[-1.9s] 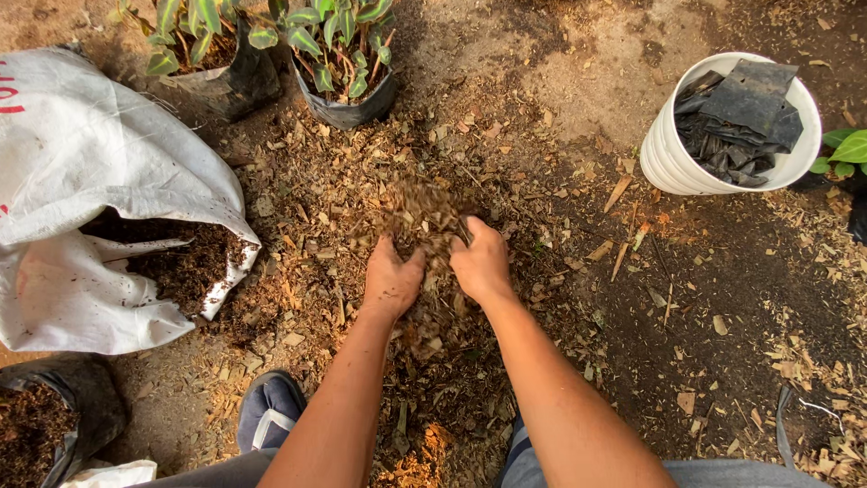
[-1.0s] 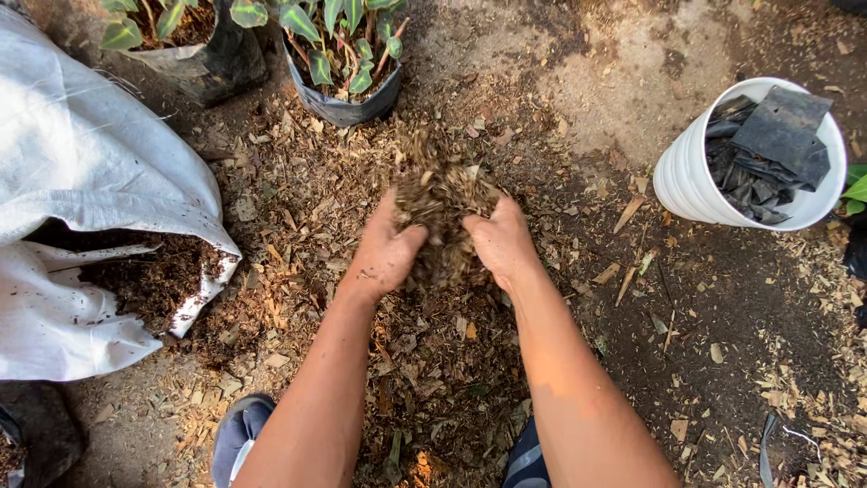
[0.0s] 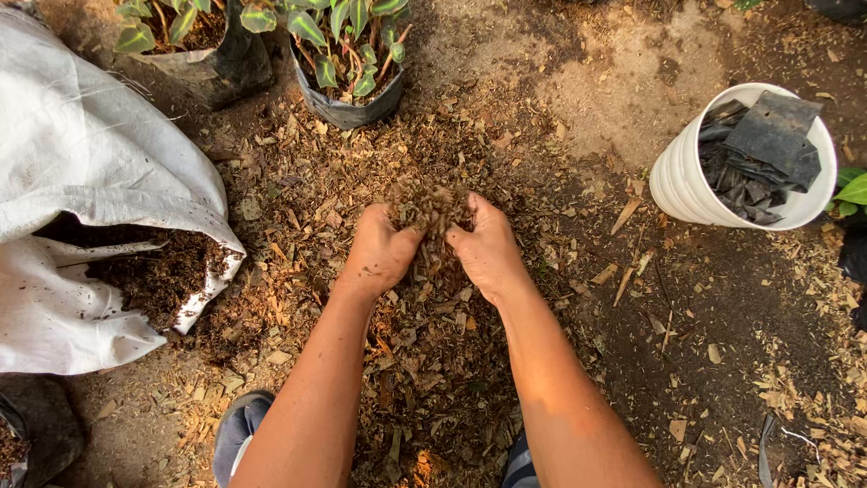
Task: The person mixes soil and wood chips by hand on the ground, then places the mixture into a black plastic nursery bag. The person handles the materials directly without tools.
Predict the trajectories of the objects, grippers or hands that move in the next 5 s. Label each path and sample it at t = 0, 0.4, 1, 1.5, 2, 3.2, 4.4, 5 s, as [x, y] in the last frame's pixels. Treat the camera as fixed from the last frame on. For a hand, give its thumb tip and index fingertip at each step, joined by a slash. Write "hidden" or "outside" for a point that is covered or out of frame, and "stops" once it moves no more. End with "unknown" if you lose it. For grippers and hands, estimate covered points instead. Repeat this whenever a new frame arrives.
soil and wood chip mixture: [431, 230] [428, 261] [448, 227] [431, 234] [452, 205] [434, 253] [500, 143] [453, 160]
left hand: [420, 230]/[427, 228] [370, 205]/[358, 221] [438, 217]/[430, 197] [408, 238]/[362, 205] [401, 212]/[406, 180] [408, 206]/[354, 200] [443, 138]/[441, 97] [421, 181]/[408, 158]
right hand: [452, 236]/[458, 200] [493, 220]/[496, 223] [482, 223]/[480, 211] [480, 246]/[501, 214] [516, 180]/[496, 153] [473, 192]/[495, 182] [565, 84]/[608, 53] [508, 106]/[525, 56]

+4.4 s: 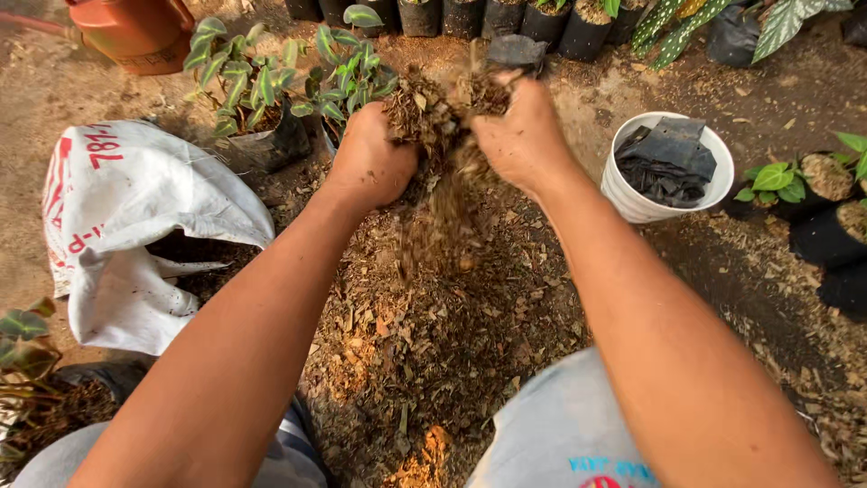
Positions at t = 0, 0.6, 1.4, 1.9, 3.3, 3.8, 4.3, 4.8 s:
soil and wood chip mixture: [440, 149] [419, 167] [420, 176] [413, 196] [413, 223] [440, 196] [442, 197] [424, 191]
left hand: [408, 150]/[407, 130] [399, 180]/[392, 169] [416, 139]/[422, 140] [397, 172]/[391, 187] [397, 211]/[373, 212] [437, 196]/[431, 194] [451, 179]/[444, 184] [398, 174]/[369, 159]
right hand: [458, 106]/[493, 95] [443, 129]/[456, 105] [417, 182]/[421, 128] [440, 188]/[434, 189] [420, 218]/[454, 201] [451, 207]/[464, 202] [447, 217]/[446, 179] [441, 186]/[463, 174]

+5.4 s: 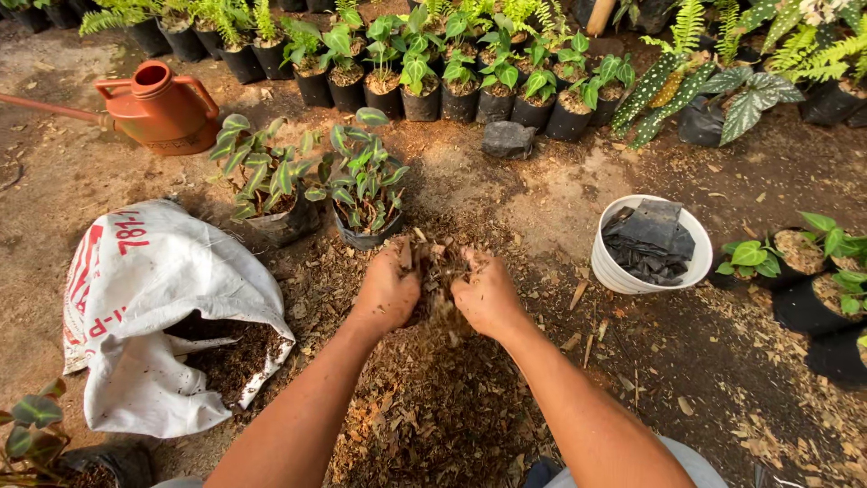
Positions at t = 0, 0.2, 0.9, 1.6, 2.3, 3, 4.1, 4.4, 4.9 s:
soil and wood chip mixture: [438, 285] [431, 260] [436, 279] [440, 320] [442, 355] [401, 333] [429, 297] [424, 319] [432, 317]
left hand: [417, 270]/[425, 262] [411, 236]/[411, 223] [415, 272]/[414, 256] [418, 289]/[417, 298] [418, 317]/[385, 312] [386, 408]/[387, 355] [409, 278]/[414, 270] [411, 280]/[425, 301] [422, 303]/[422, 288]
right hand: [461, 285]/[462, 267] [473, 245]/[493, 219] [471, 257]/[460, 222] [446, 283]/[466, 245] [525, 310]/[526, 303] [410, 260]/[431, 237] [448, 287]/[467, 265] [424, 285]/[422, 286] [433, 301]/[433, 315]

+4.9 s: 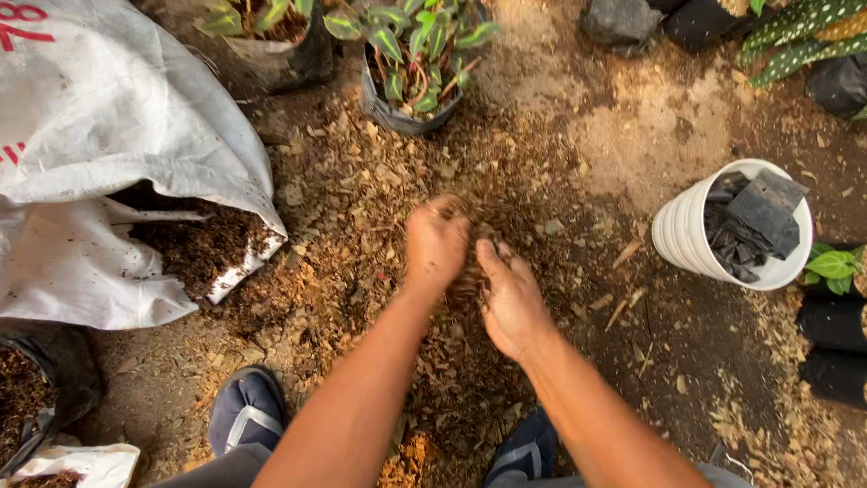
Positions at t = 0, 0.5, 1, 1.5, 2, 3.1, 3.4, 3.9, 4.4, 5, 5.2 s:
soil and wood chip mixture: [467, 251] [465, 244] [512, 244] [481, 231] [452, 285] [468, 257] [513, 237] [546, 213] [451, 249] [458, 231] [438, 224]
left hand: [457, 228]/[460, 206] [458, 257]/[415, 223] [486, 212]/[455, 242] [473, 224]/[488, 208] [432, 256]/[383, 227] [481, 223]/[427, 200] [504, 223]/[494, 194] [525, 205]/[522, 161] [407, 179]/[374, 166] [418, 190]/[420, 199] [377, 157]/[349, 135]
right hand: [482, 238]/[469, 247] [493, 263]/[522, 247] [560, 216]/[580, 235] [486, 263]/[492, 227] [499, 269]/[519, 264] [495, 229]/[513, 223] [542, 233]/[568, 201] [587, 220]/[572, 184] [498, 170]/[509, 173] [501, 201]/[510, 204] [494, 141]/[506, 136]

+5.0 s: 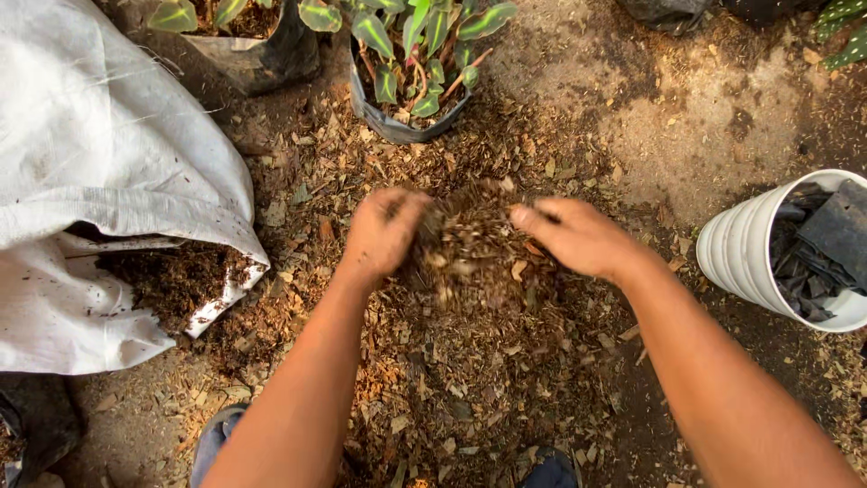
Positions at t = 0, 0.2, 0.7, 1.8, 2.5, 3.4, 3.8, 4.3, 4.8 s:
soil and wood chip mixture: [467, 251] [445, 239] [435, 234] [465, 282] [515, 296] [501, 281] [514, 321] [507, 312] [513, 326]
left hand: [420, 204]/[424, 213] [375, 162]/[343, 136] [424, 199]/[415, 189] [431, 311]/[432, 281] [501, 314]/[471, 258] [471, 290]/[463, 272] [497, 344]/[511, 333] [463, 322]/[483, 315] [500, 336]/[509, 325]
right hand: [517, 219]/[529, 217] [511, 145]/[526, 135] [440, 239]/[445, 191] [487, 350]/[517, 281] [635, 335]/[538, 279] [585, 320]/[592, 239] [562, 309]/[546, 279] [564, 327]/[575, 260] [551, 314]/[538, 280]

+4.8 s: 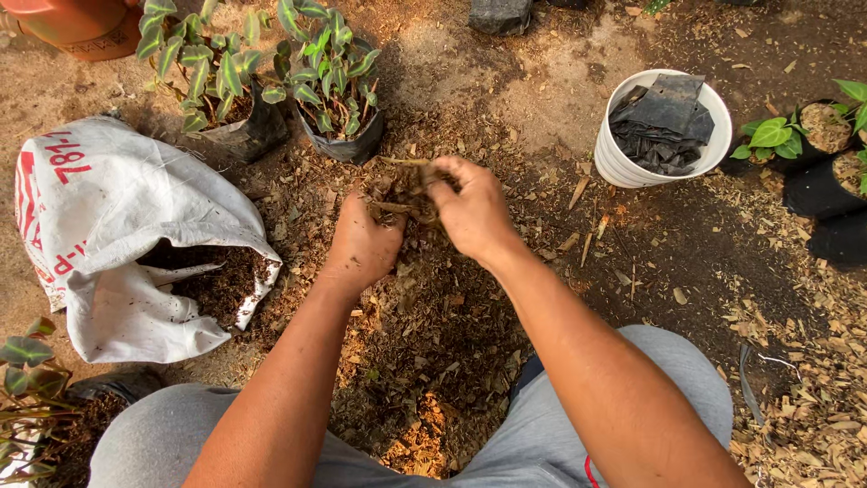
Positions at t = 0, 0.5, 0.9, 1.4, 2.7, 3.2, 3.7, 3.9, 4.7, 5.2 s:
soil and wood chip mixture: [413, 210] [406, 194] [405, 190] [412, 232] [427, 226] [437, 228] [431, 215] [420, 217] [423, 235] [426, 266]
left hand: [404, 215]/[409, 209] [416, 204]/[415, 195] [413, 193]/[407, 173] [375, 186]/[363, 212] [410, 212]/[382, 210] [428, 223]/[427, 197] [401, 217]/[409, 221] [409, 219]/[418, 209] [424, 228]/[403, 209] [384, 259]/[340, 258]
right hand: [432, 194]/[424, 182] [432, 199]/[424, 146] [428, 183]/[424, 160] [469, 199]/[465, 192] [451, 225]/[472, 205] [444, 189]/[444, 194] [452, 205]/[448, 188] [429, 216]/[435, 198] [434, 248]/[445, 230] [481, 218]/[499, 215]

